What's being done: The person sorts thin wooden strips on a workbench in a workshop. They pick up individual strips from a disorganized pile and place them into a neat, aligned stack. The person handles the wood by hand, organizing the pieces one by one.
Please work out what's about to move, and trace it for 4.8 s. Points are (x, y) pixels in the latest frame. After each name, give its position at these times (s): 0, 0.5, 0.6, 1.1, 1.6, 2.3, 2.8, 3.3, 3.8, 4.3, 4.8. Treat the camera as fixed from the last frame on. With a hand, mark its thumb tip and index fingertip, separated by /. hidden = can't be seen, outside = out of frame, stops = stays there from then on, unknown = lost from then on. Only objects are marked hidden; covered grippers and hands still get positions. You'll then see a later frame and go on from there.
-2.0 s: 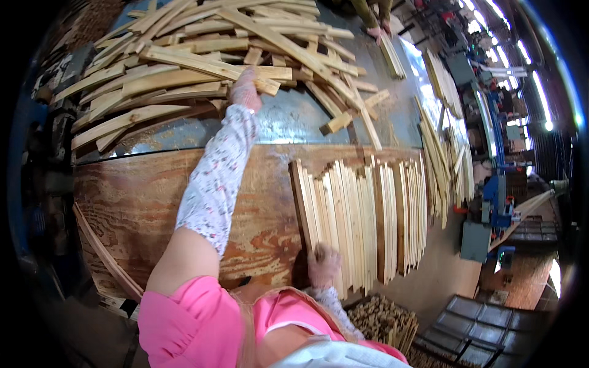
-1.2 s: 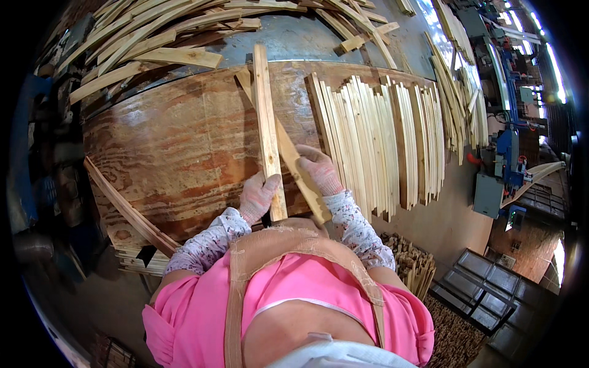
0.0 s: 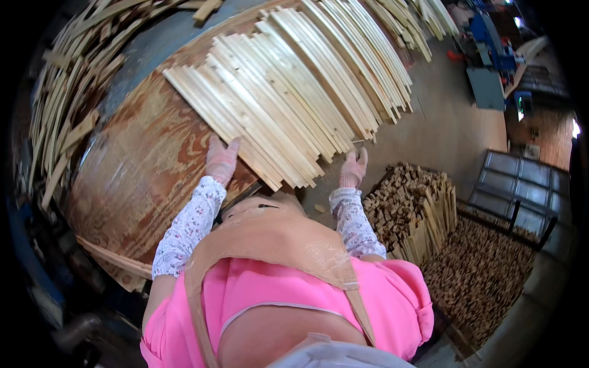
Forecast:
wide batch of aligned wooden strips: (262, 115) (247, 114) (239, 116) (229, 130) (152, 28) (232, 130) (226, 133) (259, 100) (254, 92) (248, 92) (248, 92)
pale wooden strip: hidden hidden hidden hidden hidden hidden hidden hidden (72, 141) (130, 155) (183, 109)
pale wooden strip: hidden hidden hidden hidden hidden hidden hidden hidden (44, 209) (44, 209) (78, 187)
left hand: (239, 138)/(222, 135) (215, 135)/(197, 132) (198, 132)/(186, 130) (189, 132)/(189, 131) (94, 98)/(80, 84) (163, 168)/(184, 148) (196, 183)/(189, 166) (232, 149)/(228, 130) (83, 127)/(89, 125) (137, 184)/(140, 177) (99, 176)/(98, 172)
right hand: (351, 149)/(357, 148) (328, 154)/(326, 154) (305, 159)/(307, 155) (254, 107)/(267, 84) (211, 10)/outside (295, 139)/(292, 115) (289, 128)/(282, 115) (299, 95)/(301, 85) (235, 149)/(236, 136) (143, 157)/(146, 141) (202, 123)/(203, 103)

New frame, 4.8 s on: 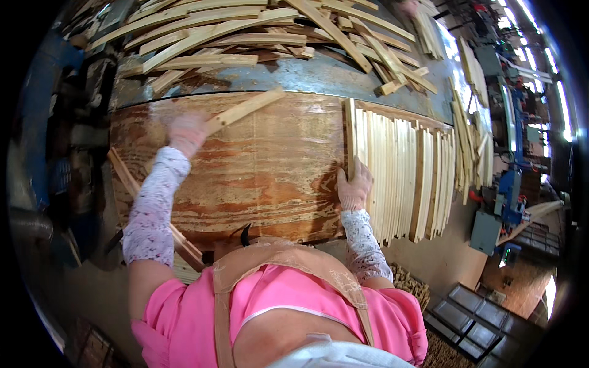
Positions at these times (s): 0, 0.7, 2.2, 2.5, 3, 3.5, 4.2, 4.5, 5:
pale wooden strip: (216, 124) (298, 122) (349, 170) (345, 168) (340, 166) (349, 164) hidden hidden hidden
pale wooden strip: hidden hidden hidden hidden hidden (221, 33) (213, 37) (264, 87) (337, 144)
pale wooden strip: hidden hidden hidden hidden hidden hidden hidden (239, 82) (238, 96)
left hand: (201, 122)/(199, 116) (273, 106)/(277, 99) (336, 219)/(326, 182) (335, 219)/(325, 183) (343, 219)/(331, 184) (234, 71)/(245, 80) (220, 48)/(207, 38) (255, 85)/(248, 91) (196, 36)/(202, 20)
right hand: (342, 170)/(355, 157) (288, 148)/(287, 144) (431, 197)/(436, 193) (429, 194)/(439, 189) (408, 190)/(426, 181) (384, 183)/(406, 174) (259, 118)/(264, 95) (262, 95)/(263, 95) (337, 147)/(334, 142)

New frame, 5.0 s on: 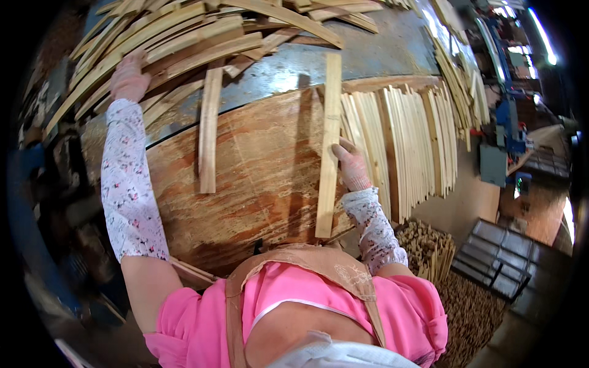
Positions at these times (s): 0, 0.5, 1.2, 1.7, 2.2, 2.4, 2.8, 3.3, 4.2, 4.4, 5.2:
pale wooden strip: (329, 143) (296, 147) (389, 147) (387, 157) (387, 157) hidden hidden hidden hidden hidden hidden
pale wooden strip: (209, 124) (209, 124) (209, 124) (209, 124) (209, 124) (209, 124) (209, 111) (281, 170) hidden hidden hidden
pale wooden strip: (152, 57) (204, 144) (238, 165) (239, 183) (278, 168) (330, 164) (340, 160) (340, 160) hidden hidden hidden
pale wooden strip: (170, 71) (229, 165) (243, 170) (243, 170) (357, 143) (386, 151) (383, 150) (386, 158) hidden hidden hidden
pale wooden strip: hidden hidden hidden hidden hidden hidden hidden hidden (289, 119) (321, 142) (329, 153)
pale wooden strip: hidden hidden hidden hidden hidden hidden hidden hidden (291, 34) (295, 34) (145, 251)
left hand: (144, 75)/(144, 55) (237, 173)/(240, 172) (255, 195)/(232, 178) (259, 196)/(253, 193) (296, 190)/(284, 181) (336, 195)/(324, 181) (221, 144)/(202, 137) (267, 170)/(270, 180) (291, 130)/(284, 126) (273, 47)/(267, 25) (194, 276)/(188, 282)
right hand: (331, 146)/(326, 139) (305, 153)/(298, 146) (386, 155)/(391, 149) (275, 187)/(277, 164) (359, 183)/(365, 174) (385, 181)/(395, 171) (375, 171)/(391, 159) (285, 171)/(283, 162) (304, 166)/(302, 148) (335, 192)/(341, 176) (325, 173)/(332, 152)

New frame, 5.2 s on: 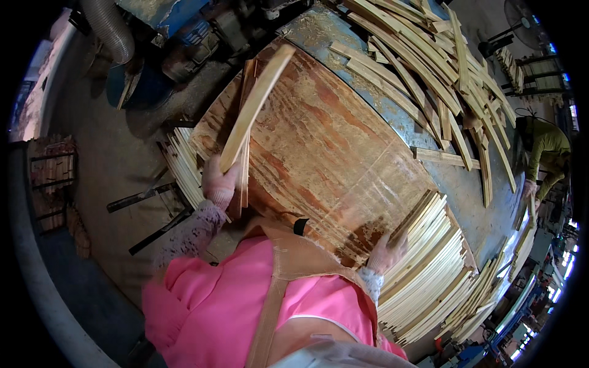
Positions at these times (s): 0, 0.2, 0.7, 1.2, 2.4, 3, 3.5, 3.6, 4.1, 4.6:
pale wooden strip: (252, 105) (239, 122) (253, 111) (253, 111) (253, 111) hidden hidden hidden hidden hidden
pale wooden strip: (446, 158) (446, 158) (446, 158) (427, 173) hidden hidden hidden hidden hidden hidden
reddish wooden strip: hidden hidden hidden hidden (382, 199) (286, 108) (240, 107) (241, 103) (243, 103) hidden
pale wooden strip: hidden hidden hidden hidden (363, 90) (363, 90) (358, 77) (359, 77) (354, 148) (389, 193)
pale wooden strip: hidden hidden hidden hidden hidden hidden hidden hidden (389, 77) (397, 85)
left hand: (240, 164)/(227, 160) (240, 177)/(225, 176) (338, 157)/(334, 130) (409, 185)/(405, 179) (355, 207)/(366, 195) (270, 153)/(255, 136) (248, 149)/(228, 141) (248, 143)/(228, 135) (302, 122)/(293, 106) (367, 77)/(369, 60)
right hand: (388, 234)/(407, 230) (382, 217)/(399, 209) (370, 218)/(386, 210) (417, 198)/(416, 194) (366, 227)/(376, 216) (377, 178)/(392, 162) (350, 128)/(368, 114) (353, 129)/(370, 116) (348, 186)/(348, 174) (365, 232)/(368, 224)

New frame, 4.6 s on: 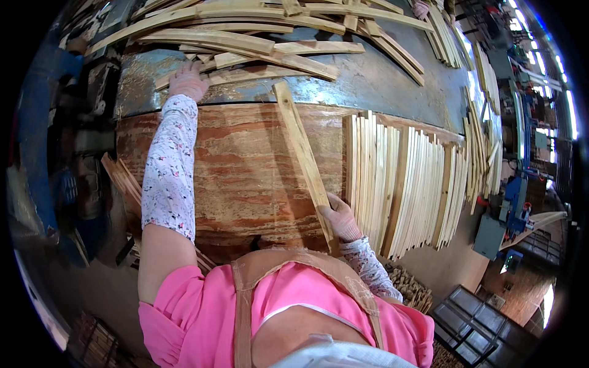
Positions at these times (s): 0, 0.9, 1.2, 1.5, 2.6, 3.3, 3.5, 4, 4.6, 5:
pale wooden strip: (235, 58) (118, 196) (134, 210) hidden hidden hidden hidden hidden hidden hidden
small bunch of reddish wooden strips: (131, 191) (131, 191) (157, 219) (158, 211) (173, 205) (158, 207) stops
narrow bunch of pale wooden strips: hidden hidden hidden hidden hidden (203, 58) (207, 100) (186, 130) (186, 120) (194, 111)
pale wooden strip: hidden hidden hidden hidden hidden (155, 21) (155, 21) (155, 20) (149, 19) (192, 100)
left hand: (206, 77)/(197, 60) (149, 222)/(131, 210) (174, 234)/(151, 231) (177, 234)/(154, 229) (168, 221)/(158, 213) (218, 117)/(211, 109) (220, 111)/(223, 109) (188, 153)/(206, 144) (181, 142)/(207, 125) (187, 128)/(218, 108)
right hand: (319, 206)/(319, 193) (273, 127)/(272, 116) (200, 205)/(195, 190) (181, 225)/(175, 217) (186, 236)/(180, 223) (245, 97)/(249, 78) (250, 129)/(252, 123) (204, 19)/(201, 8) (189, 14)/(187, 5) (247, 103)/(239, 90)

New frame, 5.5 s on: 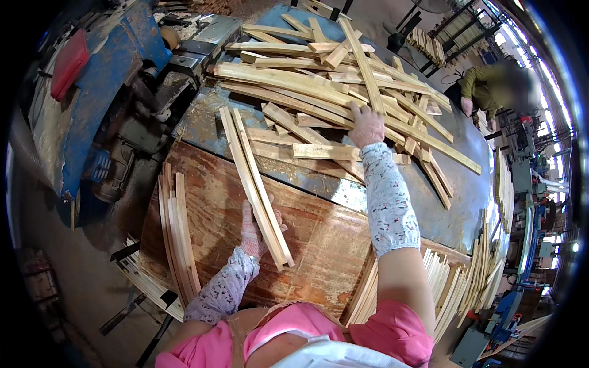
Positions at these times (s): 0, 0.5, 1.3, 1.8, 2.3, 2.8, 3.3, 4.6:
narrow bunch of pale wooden strips: (253, 189) (257, 190) (231, 227) (229, 227) (225, 208) (248, 220) (289, 260) (339, 293)
pale wooden strip: (299, 85) (266, 180) (264, 189) (261, 222) (241, 202) hidden hidden hidden
pale wooden strip: hidden (293, 120) (293, 120) (293, 120) (282, 93) (312, 252) (366, 305) (390, 313)
left hand: (241, 200)/(272, 196) (242, 209)/(265, 207) (219, 247)/(241, 245) (220, 253)/(244, 248) (242, 265)/(239, 247) (247, 271)/(222, 243) (275, 308)/(261, 279) (395, 259)/(398, 232)
right hand: (355, 129)/(356, 102) (299, 262)/(310, 230) (244, 245)/(255, 232) (259, 251)/(261, 241) (312, 139)/(325, 117) (317, 271)/(314, 252) (339, 324)/(351, 318) (343, 313)/(356, 305)

